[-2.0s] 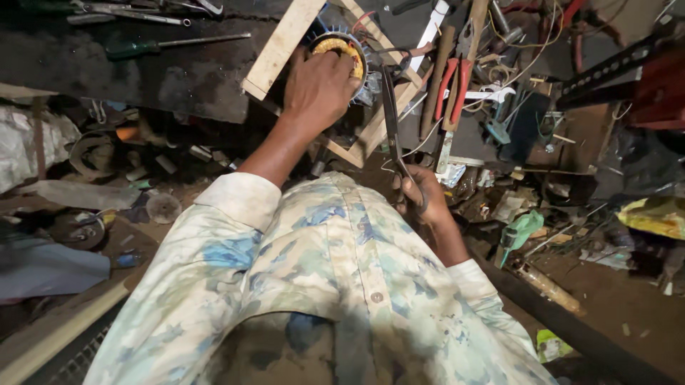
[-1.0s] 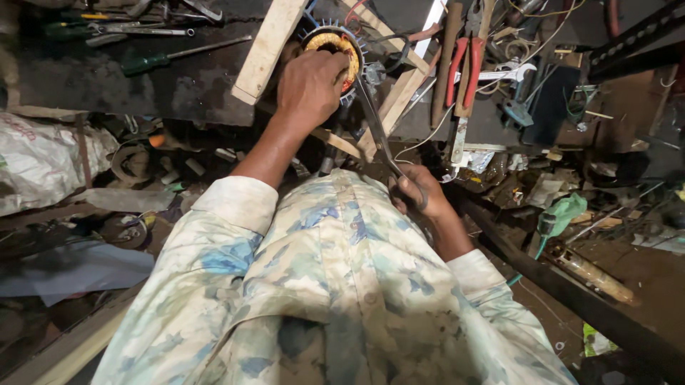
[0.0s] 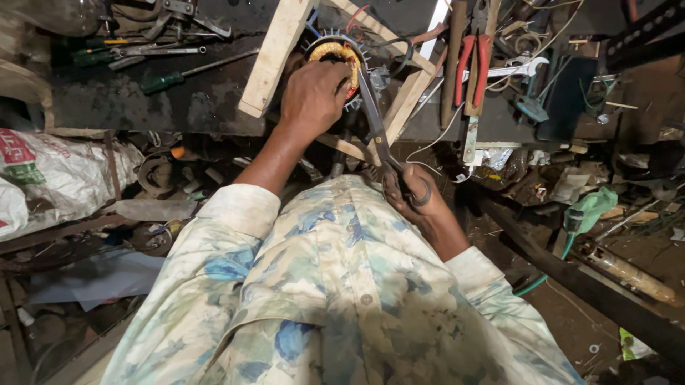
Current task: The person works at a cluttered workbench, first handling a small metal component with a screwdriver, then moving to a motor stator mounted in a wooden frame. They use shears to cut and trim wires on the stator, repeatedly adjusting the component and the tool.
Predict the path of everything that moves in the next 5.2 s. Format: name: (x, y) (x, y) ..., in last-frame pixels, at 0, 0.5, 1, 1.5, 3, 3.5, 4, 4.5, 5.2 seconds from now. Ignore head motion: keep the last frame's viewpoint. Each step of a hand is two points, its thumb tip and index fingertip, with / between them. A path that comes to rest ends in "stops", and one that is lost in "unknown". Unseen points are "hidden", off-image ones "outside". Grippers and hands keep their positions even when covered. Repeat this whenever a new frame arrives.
large dark metal shears: (381, 141) (386, 149) (379, 161) (361, 164) (406, 142) (414, 147) (392, 156) (357, 165) (342, 163)
left hand: (348, 85)/(349, 71) (348, 90)/(350, 79) (340, 75)/(351, 59) (342, 42)/(348, 4) (364, 91)/(366, 81) (355, 89)/(354, 93) (354, 103)/(363, 83) (346, 40)/(362, 4) (341, 49)/(364, 14)
right hand: (415, 169)/(394, 187) (410, 180)/(393, 192) (407, 197)/(386, 213) (391, 206)/(364, 214) (447, 180)/(446, 206) (448, 179)/(443, 202) (428, 191)/(410, 209) (386, 207)/(357, 216) (374, 203)/(342, 210)

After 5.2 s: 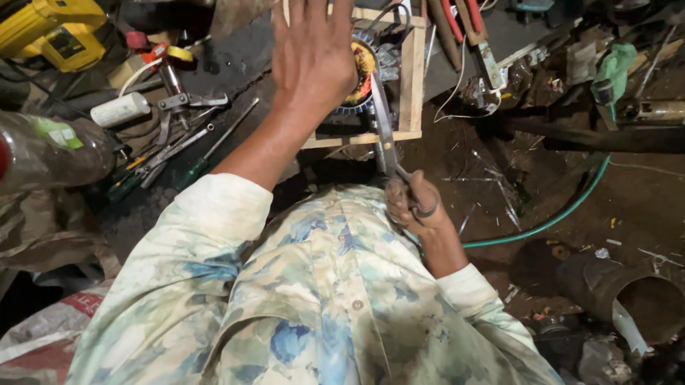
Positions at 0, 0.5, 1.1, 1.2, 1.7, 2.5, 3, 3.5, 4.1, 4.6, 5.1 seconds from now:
large dark metal shears: (387, 145) (379, 148) (376, 144) (386, 139) (431, 131) outside outside outside stops
right hand: (430, 169)/(402, 192) (410, 177)/(385, 197) (376, 176)/(371, 190) (390, 174)/(379, 186) (435, 176)/(425, 184) (479, 22)/outside (466, 21)/outside (386, 54)/(383, 41) (370, 44)/(378, 32) (368, 46)/(378, 28) (375, 38)/(382, 26)

